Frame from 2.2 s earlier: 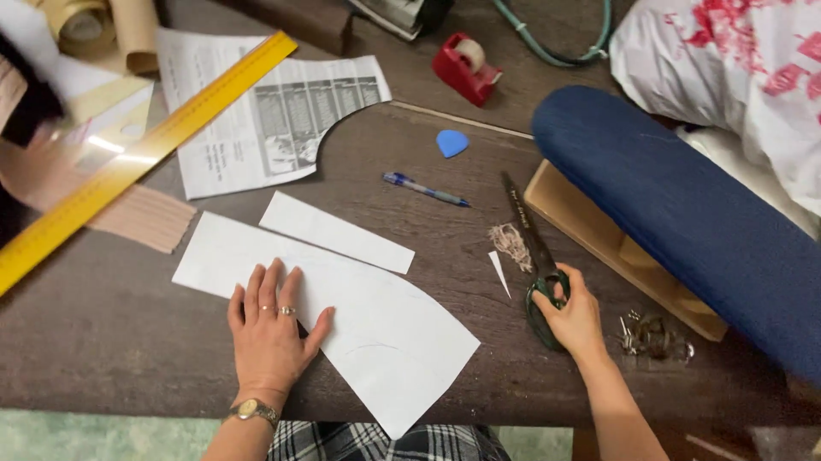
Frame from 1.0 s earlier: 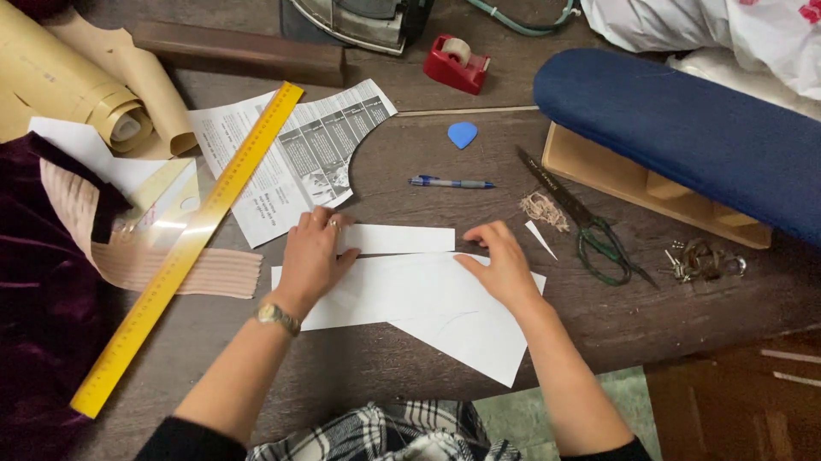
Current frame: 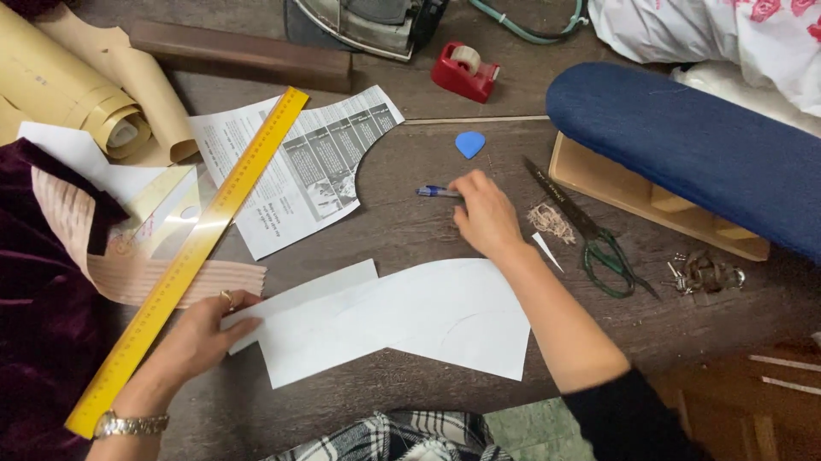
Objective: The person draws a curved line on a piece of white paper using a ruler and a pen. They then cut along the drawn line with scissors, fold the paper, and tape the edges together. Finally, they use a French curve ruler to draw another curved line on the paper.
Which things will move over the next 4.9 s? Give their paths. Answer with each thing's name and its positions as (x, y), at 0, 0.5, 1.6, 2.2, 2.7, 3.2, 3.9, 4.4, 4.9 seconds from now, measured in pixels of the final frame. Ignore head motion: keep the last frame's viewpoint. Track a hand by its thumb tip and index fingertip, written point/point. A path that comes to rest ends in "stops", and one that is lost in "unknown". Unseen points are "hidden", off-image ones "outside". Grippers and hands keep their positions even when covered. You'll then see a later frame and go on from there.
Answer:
large angled white paper pattern piece: (391, 314) (398, 314) (386, 187) (399, 189) stops
narrow white paper strip: (303, 298) (306, 300) (372, 325) (393, 348) (430, 330) (429, 331) (434, 324) (446, 328) (453, 325)
blue pen: (445, 192) (481, 162) stops
left hand: (258, 321)/(265, 312) (266, 325)/(268, 308) (369, 317)/(365, 298) (357, 349)/(361, 349) (391, 339)/(389, 322) (398, 358)/(394, 330) (396, 347)/(400, 305) (421, 360)/(415, 297) (405, 339)/(402, 303)
right hand: (459, 209)/(453, 190) (451, 285)/(446, 247) (393, 209)/(385, 193) (467, 299)/(463, 285) (454, 327)/(460, 296) (453, 326)/(458, 296) (461, 318)/(457, 296) (461, 322)/(459, 298) (454, 327)/(446, 308)

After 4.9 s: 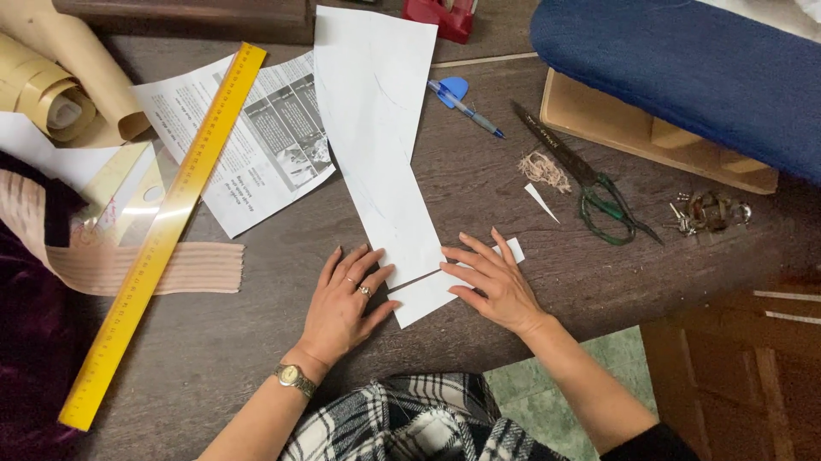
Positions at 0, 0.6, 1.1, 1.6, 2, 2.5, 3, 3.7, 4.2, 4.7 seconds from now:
left hand: (399, 304)/(392, 268) (400, 298)/(392, 268) (400, 299)/(391, 268) (400, 299)/(391, 268) (399, 309)/(399, 295) (395, 316)/(402, 296) (395, 317)/(403, 297) (396, 326)/(402, 302) (328, 187)/(320, 149) (323, 159)/(321, 123)
right hand: (449, 288)/(439, 269) (451, 285)/(440, 268) (452, 285)/(440, 269) (451, 284)/(440, 269) (452, 284)/(440, 267) (452, 282)/(441, 266) (453, 281)/(441, 265) (468, 270)/(465, 249) (446, 66)/(439, 59) (432, 29)/outside

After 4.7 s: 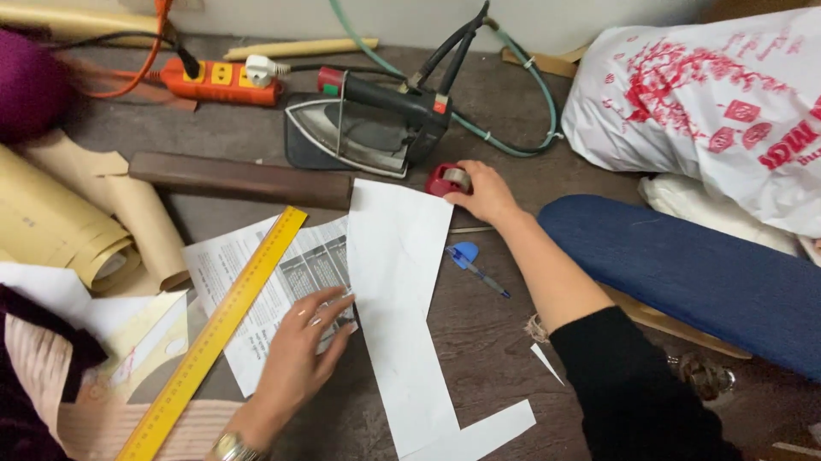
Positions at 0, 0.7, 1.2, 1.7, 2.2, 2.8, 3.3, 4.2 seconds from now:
narrow white paper strip: (472, 439) (472, 439) (472, 439) (472, 439) (472, 439) (472, 439) (472, 439) outside
red tape dispenser: (452, 182) (370, 288) (282, 432) (300, 430) (301, 430) (297, 432) outside (238, 458)
piece of clear tape: hidden hidden hidden hidden (338, 423) (356, 403) (366, 379) (499, 425)
left hand: (350, 328)/(354, 297) outside/(207, 427) outside/(271, 411) outside/(294, 403) outside/(293, 409) outside/(286, 414) outside outside
right hand: (446, 197)/(457, 165) (367, 314)/(364, 305) (293, 459)/(282, 409) (314, 429)/(326, 425) (343, 425)/(363, 420) (370, 403)/(387, 398) (374, 379)/(387, 378) (539, 411)/(524, 454)

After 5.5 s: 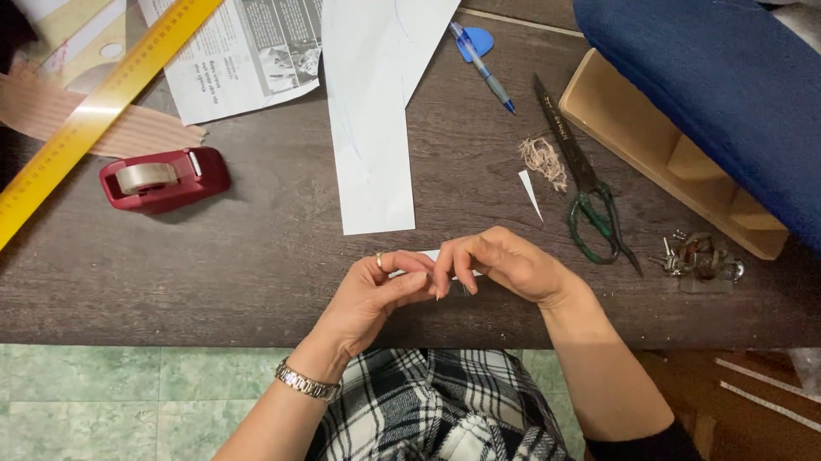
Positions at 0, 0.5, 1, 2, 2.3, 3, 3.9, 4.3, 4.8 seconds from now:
piece of clear tape: (434, 282) (414, 269) (406, 276) (390, 287) (384, 240) (382, 228) stops
left hand: (427, 276)/(429, 277) (393, 271)/(385, 271) (387, 287)/(381, 294) (362, 288)/(357, 293) (352, 243)/(346, 247) (347, 233)/(345, 232) stops
right hand: (468, 235)/(471, 294) (439, 257)/(434, 263) (429, 263)/(420, 261) (416, 279)/(419, 282) (415, 245)/(407, 218) (412, 227)/(411, 216) stops

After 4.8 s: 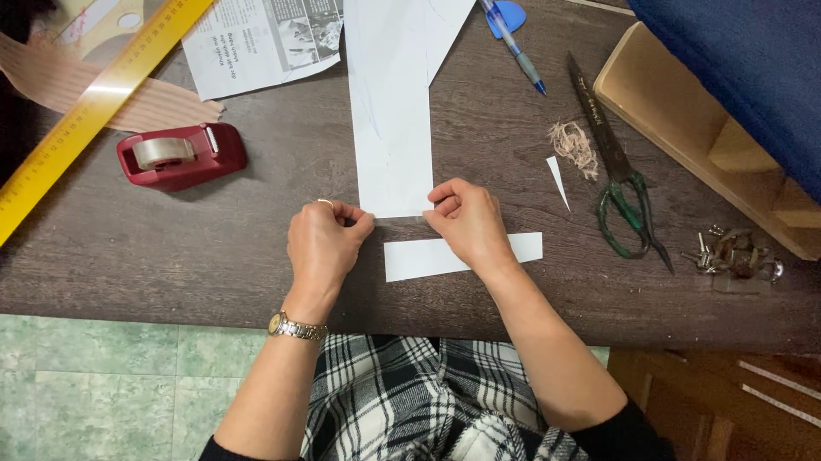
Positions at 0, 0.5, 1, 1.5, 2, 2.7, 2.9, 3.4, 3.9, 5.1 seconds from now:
large angled white paper pattern piece: (391, 74) (391, 74) (391, 74) (391, 74) (391, 74) (391, 74) (391, 74) (391, 74) (391, 74) (401, 89)
left hand: (365, 222)/(362, 222) (370, 224)/(363, 226) (369, 223)/(363, 225) (370, 224)/(362, 227) (366, 223)/(349, 222) (370, 241)/(389, 220) (350, 241)/(375, 217) (338, 248)/(360, 219) (326, 207)/(331, 186) (367, 210)/(356, 211)
right hand: (434, 218)/(432, 200) (432, 219)/(432, 202) (433, 219)/(432, 202) (432, 219)/(432, 203) (433, 218)/(435, 206) (434, 217)/(439, 205) (436, 215)/(443, 205) (446, 212)/(446, 202) (440, 193)/(442, 190) (417, 216)/(426, 222)

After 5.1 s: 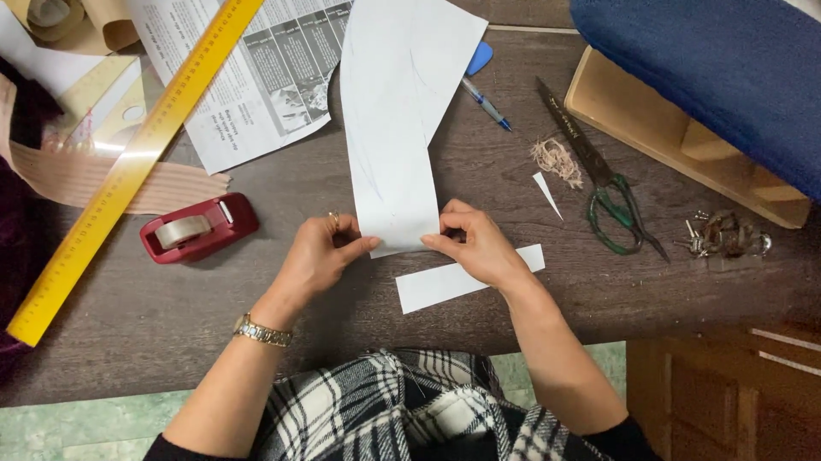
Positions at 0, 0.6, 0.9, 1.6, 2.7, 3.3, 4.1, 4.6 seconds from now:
piece of clear tape: (404, 252) (414, 268) (422, 264) (426, 266) stops
left hand: (377, 243)/(367, 245) (378, 247)/(370, 244) (390, 238)/(383, 228) (395, 257)/(386, 263) (394, 262)/(389, 270) stops
right hand: (425, 241)/(433, 245) (435, 238)/(447, 247) (434, 238)/(443, 238) (451, 243)/(454, 243) (461, 247)/(462, 250) stops

